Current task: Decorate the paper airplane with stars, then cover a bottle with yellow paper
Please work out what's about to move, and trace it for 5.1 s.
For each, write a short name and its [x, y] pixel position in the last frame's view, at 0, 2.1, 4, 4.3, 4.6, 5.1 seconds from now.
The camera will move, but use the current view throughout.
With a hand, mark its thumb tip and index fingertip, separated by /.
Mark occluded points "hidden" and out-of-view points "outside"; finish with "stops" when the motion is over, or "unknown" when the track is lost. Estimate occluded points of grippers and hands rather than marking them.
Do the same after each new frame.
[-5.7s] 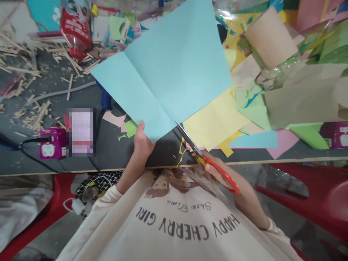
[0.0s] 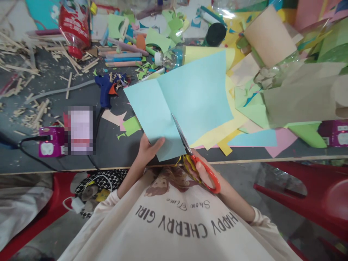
large light blue paper sheet: [190, 100] [188, 107] [199, 116] [200, 116] [200, 116] [203, 118]
left hand: [165, 137]/[159, 133] [151, 119]/[148, 120] [159, 131]/[149, 128] [159, 132]/[148, 129] [158, 131]/[147, 126] [160, 135]/[154, 131]

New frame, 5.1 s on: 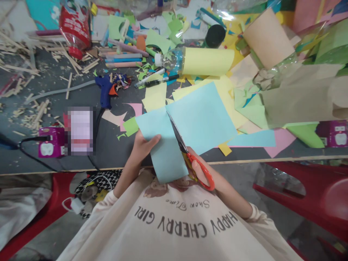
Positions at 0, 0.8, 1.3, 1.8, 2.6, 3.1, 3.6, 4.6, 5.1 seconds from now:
scissors with red and yellow handles: [188, 154] [186, 152] [188, 152] [189, 151] [232, 133] [252, 121] stops
large light blue paper sheet: [201, 118] [201, 118] [201, 118] [201, 118] [201, 118] [201, 118] [198, 122] [215, 119] [215, 118]
light blue paper strip: [164, 145] [165, 147] [164, 150] [164, 152] [121, 128] [132, 129] [136, 128] [143, 129] [164, 133]
left hand: [160, 136]/[154, 131] [160, 136]/[156, 131] [161, 138]/[156, 133] [162, 139]/[155, 133] [121, 124]/[111, 122] [130, 124]/[121, 123] [132, 123]/[125, 121] [140, 123]/[135, 120] [162, 121]/[160, 116]

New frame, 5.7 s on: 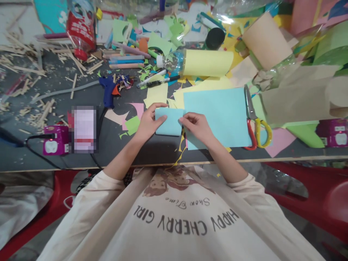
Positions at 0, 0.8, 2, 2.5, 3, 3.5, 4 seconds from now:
left hand: [172, 116]/[166, 108] [170, 111]/[166, 110] stops
right hand: [176, 116]/[185, 124] [178, 110]/[179, 109] [178, 109]/[181, 113] stops

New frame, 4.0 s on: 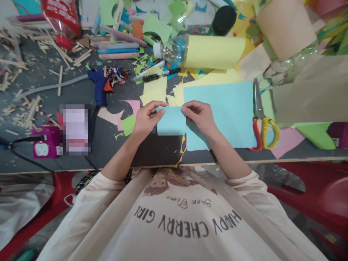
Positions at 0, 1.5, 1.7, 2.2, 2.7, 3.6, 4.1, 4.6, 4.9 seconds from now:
light blue paper strip: [171, 121] [171, 123] [172, 124] [173, 123] [173, 120] [172, 126] [178, 112] [172, 110] [172, 111]
left hand: [168, 110]/[166, 110] [168, 112]/[167, 111] [168, 113]/[167, 112] [170, 116]/[165, 102] [171, 116]/[167, 98] [170, 115]/[172, 112] [175, 119]/[167, 97] [159, 106]/[145, 84] [160, 107]/[147, 85]
right hand: [178, 109]/[182, 113] [176, 111]/[179, 114] [175, 112]/[179, 116] [177, 110]/[180, 116] [180, 107]/[182, 114] [176, 114]/[178, 118] [190, 101]/[192, 110] [179, 112]/[189, 117] [180, 110]/[190, 116]

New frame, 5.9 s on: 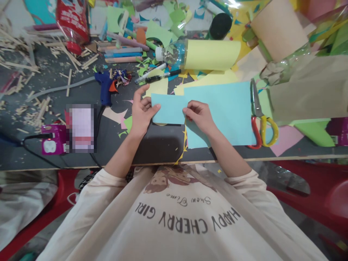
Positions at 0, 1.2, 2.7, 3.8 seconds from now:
light blue paper strip: [173, 109] [178, 103] [181, 103] [181, 102]
left hand: [160, 107]/[148, 88] [161, 105]/[155, 95] [161, 109]/[162, 97] [161, 110]/[162, 92]
right hand: [179, 108]/[190, 115] [187, 102]/[193, 110] [190, 100]/[197, 108] [192, 98]/[197, 107]

